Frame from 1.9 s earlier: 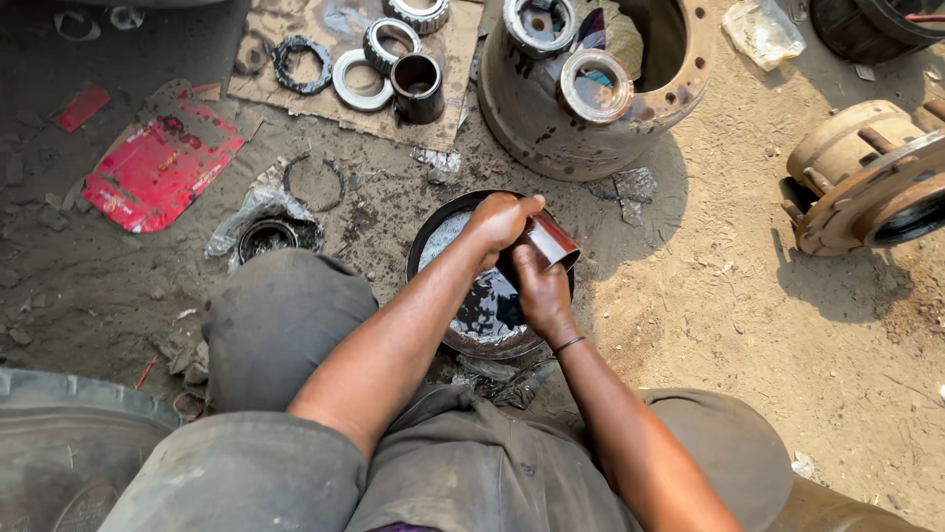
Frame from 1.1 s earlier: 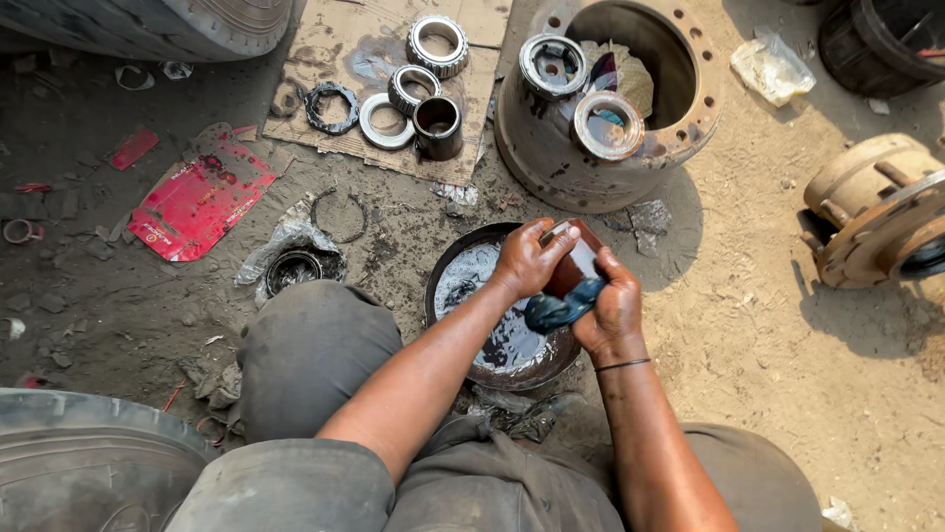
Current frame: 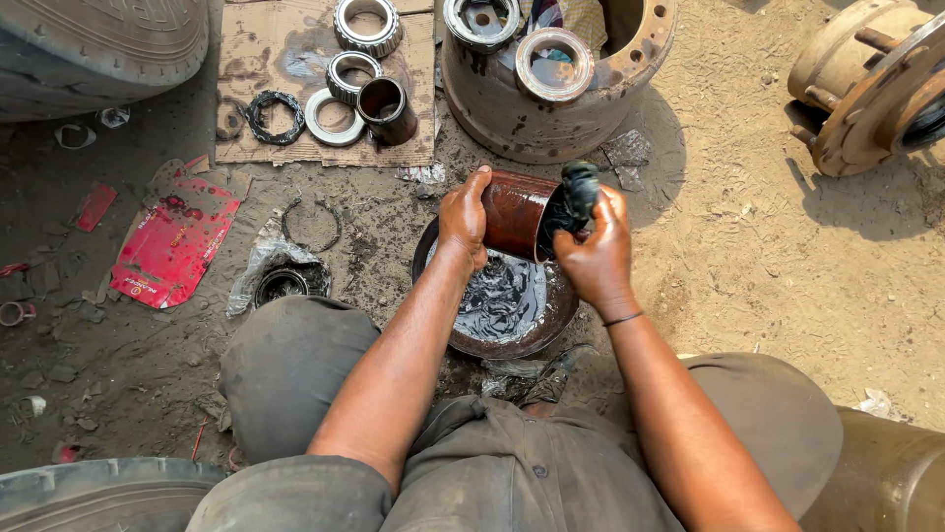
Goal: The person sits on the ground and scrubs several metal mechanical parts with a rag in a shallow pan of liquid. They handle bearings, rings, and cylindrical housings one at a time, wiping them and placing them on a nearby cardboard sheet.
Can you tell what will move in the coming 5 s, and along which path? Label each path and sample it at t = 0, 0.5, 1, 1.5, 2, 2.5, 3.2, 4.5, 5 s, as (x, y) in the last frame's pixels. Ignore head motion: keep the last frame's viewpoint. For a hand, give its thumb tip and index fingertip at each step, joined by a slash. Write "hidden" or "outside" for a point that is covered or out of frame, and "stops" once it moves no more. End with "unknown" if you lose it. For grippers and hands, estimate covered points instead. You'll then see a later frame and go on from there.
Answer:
reddish-brown metal sleeve: (520, 216) (527, 225) (535, 246) (509, 199) (519, 200) (499, 269) (482, 269) (505, 291) (498, 285)
dark blue rag: (574, 199) (549, 257) (529, 304) (597, 245) (546, 284) (524, 281) (518, 290) (538, 249) (539, 251)
left hand: (482, 167)/(498, 178) (499, 174)/(513, 190) (523, 190)/(527, 214) (470, 156)/(489, 162) (482, 161)/(495, 160) (496, 242)/(484, 249) (472, 216)/(476, 244) (536, 234)/(525, 217) (486, 195)/(498, 216)
right hand: (567, 226)/(577, 193) (532, 250)/(541, 221) (521, 267)/(510, 245) (625, 199)/(584, 210) (531, 263)/(538, 258) (522, 277)/(528, 265) (527, 310)/(526, 280) (536, 238)/(530, 241) (530, 230)/(525, 237)

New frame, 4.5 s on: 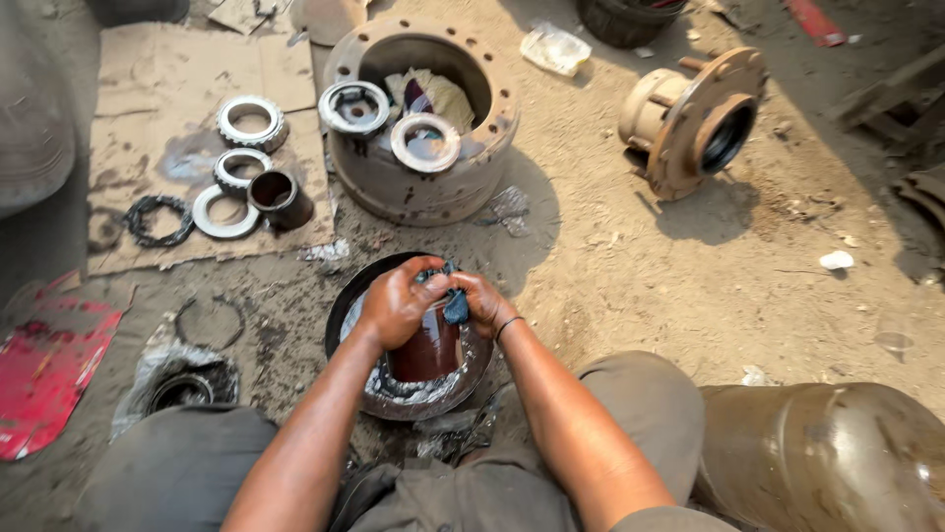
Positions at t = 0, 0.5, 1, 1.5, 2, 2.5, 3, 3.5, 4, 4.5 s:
reddish-brown metal sleeve: (424, 340) (414, 334) (411, 305) (445, 276) (422, 283) (416, 287) (419, 291) (444, 263) (439, 301) (523, 131)
dark blue rag: (450, 297) (447, 297) (459, 288) (468, 272) (437, 326) (472, 296) (445, 334) (428, 356) (428, 356) hidden
left hand: (443, 282)/(433, 268) (394, 252)/(408, 270) (382, 250)/(413, 266) (433, 254)/(425, 260) (389, 242)/(400, 257) (387, 240)/(400, 254) (388, 250)/(405, 262) (404, 234)/(433, 241) (411, 286)/(432, 301) (451, 327)/(438, 333)
right hand: (449, 287)/(444, 290) (437, 279)/(434, 286) (462, 261)/(440, 268) (471, 245)/(455, 252) (430, 333)/(439, 315) (476, 307)/(476, 281) (445, 348)/(462, 307) (434, 311)/(470, 233) (428, 313)/(454, 270) (505, 140)/(547, 106)

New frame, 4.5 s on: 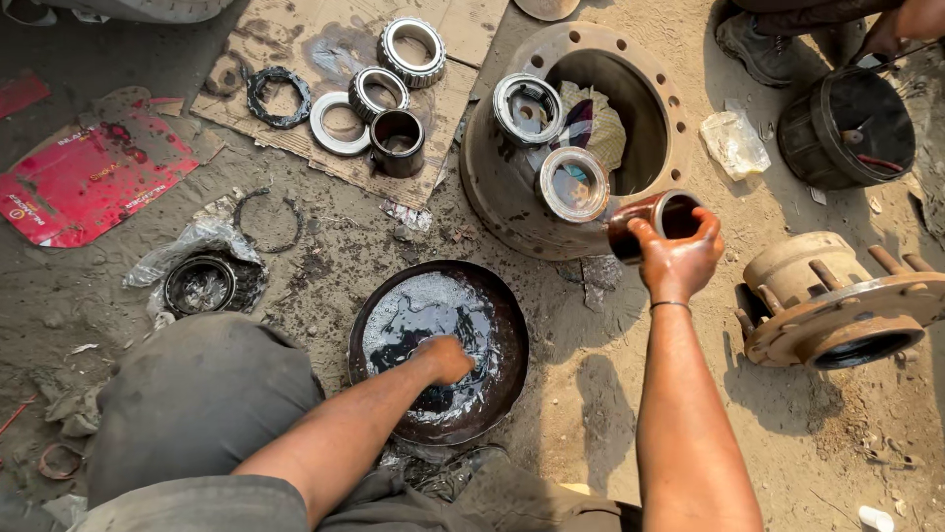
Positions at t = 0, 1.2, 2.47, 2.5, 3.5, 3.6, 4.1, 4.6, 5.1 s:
reddish-brown metal sleeve: (653, 225) (654, 195) stops
dark blue rag: hidden hidden (432, 377) (436, 375) (455, 357) (467, 353) (479, 313) (506, 321) (499, 321)
dark greasy bearing: (199, 288) (199, 288) (204, 286) (203, 289) (354, 193) (408, 216) (465, 343) (476, 363) (479, 362)
left hand: (472, 362)/(455, 358) (469, 363)/(454, 362) (241, 323)/(222, 312) (240, 324)/(221, 312) (340, 156)/(350, 170) (405, 179)/(403, 197) (471, 280)/(486, 298) (479, 304)/(474, 346) (486, 316)/(465, 350)
right hand: (629, 224)/(690, 214) (635, 227)/(690, 219) (442, 363)/(446, 368) (448, 363)/(451, 363) (462, 368)/(463, 352) (467, 351)/(465, 349) (472, 312)/(489, 311) (486, 318)/(501, 339) (488, 326)/(485, 319)

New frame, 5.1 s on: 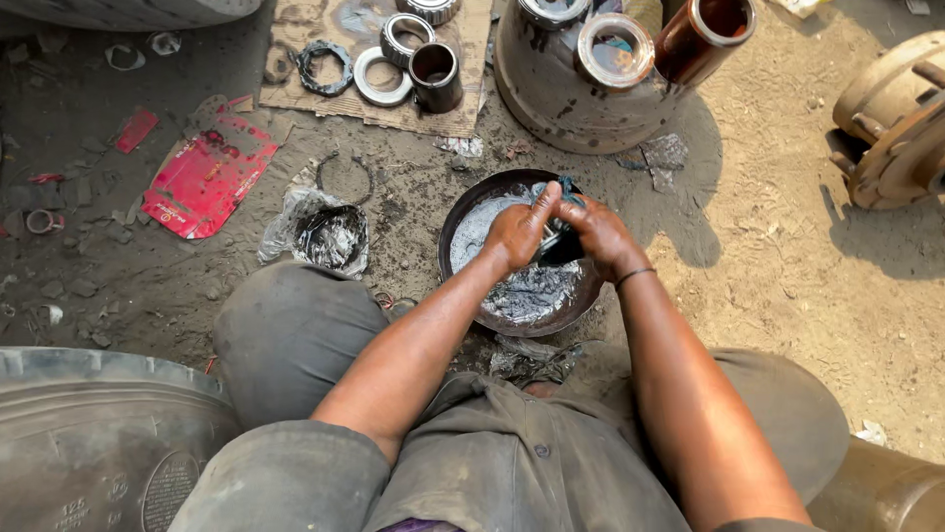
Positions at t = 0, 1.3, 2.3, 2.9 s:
dark blue rag: (567, 199) (567, 205) (596, 194) hidden
dark greasy bearing: (555, 236) (530, 231) (539, 220) (543, 245)
left hand: (552, 190)/(542, 240) (503, 188)/(516, 216) (500, 192)/(519, 201) (535, 194)/(549, 216)
right hand: (557, 206)/(554, 208) (564, 200)/(567, 204) (599, 191)/(573, 195) (587, 217)/(553, 222)

